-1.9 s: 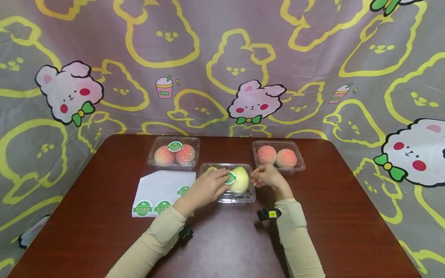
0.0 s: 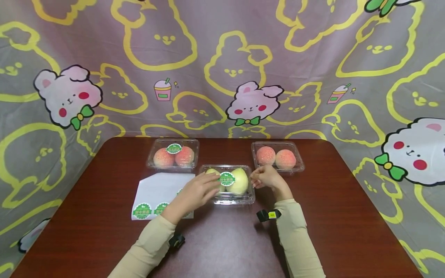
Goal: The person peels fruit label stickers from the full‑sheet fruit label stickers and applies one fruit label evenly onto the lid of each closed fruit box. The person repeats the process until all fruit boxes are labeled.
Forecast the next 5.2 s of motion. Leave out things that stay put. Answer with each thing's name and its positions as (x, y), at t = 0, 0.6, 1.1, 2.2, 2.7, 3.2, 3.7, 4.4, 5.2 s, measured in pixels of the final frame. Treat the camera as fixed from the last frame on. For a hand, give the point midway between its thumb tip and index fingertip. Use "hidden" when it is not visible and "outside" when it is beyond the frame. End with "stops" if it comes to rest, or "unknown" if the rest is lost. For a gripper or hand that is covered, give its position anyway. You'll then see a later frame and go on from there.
clear plastic box of yellow pears: (227, 184) (227, 184) (227, 184) (226, 184) (226, 180) (226, 176) (226, 176) (225, 172) (225, 169)
left hand: (220, 188) (219, 173) (210, 171) (199, 182) (199, 178) (199, 173) (198, 185) (198, 180) (199, 180)

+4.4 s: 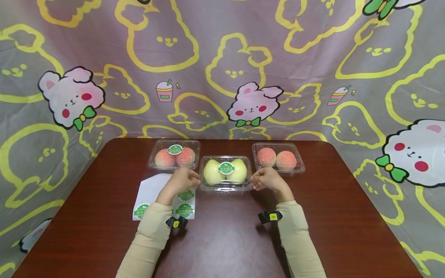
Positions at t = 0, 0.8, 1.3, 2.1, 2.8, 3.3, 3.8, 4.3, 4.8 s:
clear plastic box of yellow pears: (225, 173) (225, 170) (225, 163) (226, 158) stops
left hand: (199, 181) (199, 180) (200, 175) (203, 171) (204, 170) (202, 169) (209, 170) (228, 177) (244, 179)
right hand: (252, 181) (251, 183) (250, 176) (248, 170) (248, 170) (253, 167) (259, 163) (272, 163) (282, 162)

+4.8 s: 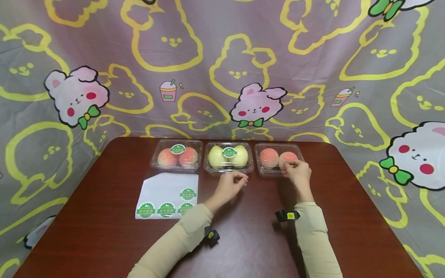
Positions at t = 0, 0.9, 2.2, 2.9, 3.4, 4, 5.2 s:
unlabeled clear plastic box of peaches: (280, 159) (280, 159) (280, 160) (284, 166) (285, 171) (285, 171) (287, 183)
left hand: (247, 179) (263, 178) (264, 172) (268, 183) (267, 185) (264, 178) (264, 190)
right hand: (285, 162) (309, 167) (308, 171) (312, 180) (317, 181) (313, 176) (317, 188)

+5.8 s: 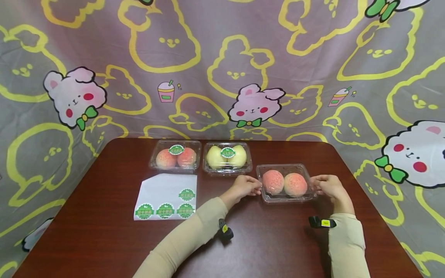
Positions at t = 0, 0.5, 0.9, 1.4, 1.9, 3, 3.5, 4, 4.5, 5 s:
unlabeled clear plastic box of peaches: (285, 183) (284, 185) (283, 187) (282, 189) (279, 190) (270, 192) (267, 193) (262, 192) (256, 193) (251, 194)
left hand: (262, 185) (261, 187) (260, 189) (257, 191) (254, 194) (245, 194) (240, 194) (235, 194) (228, 195) (223, 195)
right hand: (313, 183) (312, 185) (310, 188) (308, 188) (305, 191) (297, 192) (293, 193) (289, 194) (283, 195) (279, 196)

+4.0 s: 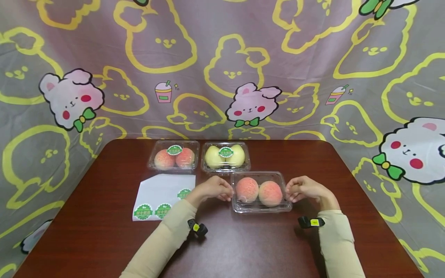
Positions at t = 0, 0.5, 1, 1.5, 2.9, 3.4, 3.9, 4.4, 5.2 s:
unlabeled clear plastic box of peaches: (260, 192) (254, 192) (249, 193) (244, 193) (232, 193) stops
left hand: (233, 194) (226, 194) (221, 194) (216, 195) (203, 196) (199, 196) (195, 192) (183, 183) (160, 180)
right hand: (287, 193) (281, 194) (277, 195) (273, 195) (260, 195) (256, 195) stops

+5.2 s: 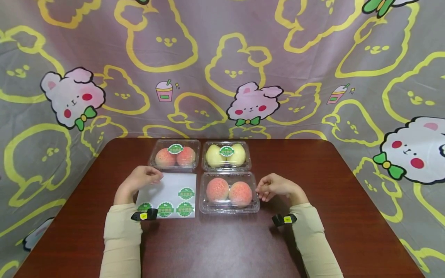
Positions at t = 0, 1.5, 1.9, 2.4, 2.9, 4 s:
white sheet of green fruit label stickers: (165, 195) (167, 195) (166, 194) (166, 196) (169, 182) (168, 164)
left hand: (161, 179) (147, 184) (145, 183) (145, 180) (145, 170) (139, 156)
right hand: (257, 194) (258, 193) (258, 193) (259, 191) (259, 185) (242, 176)

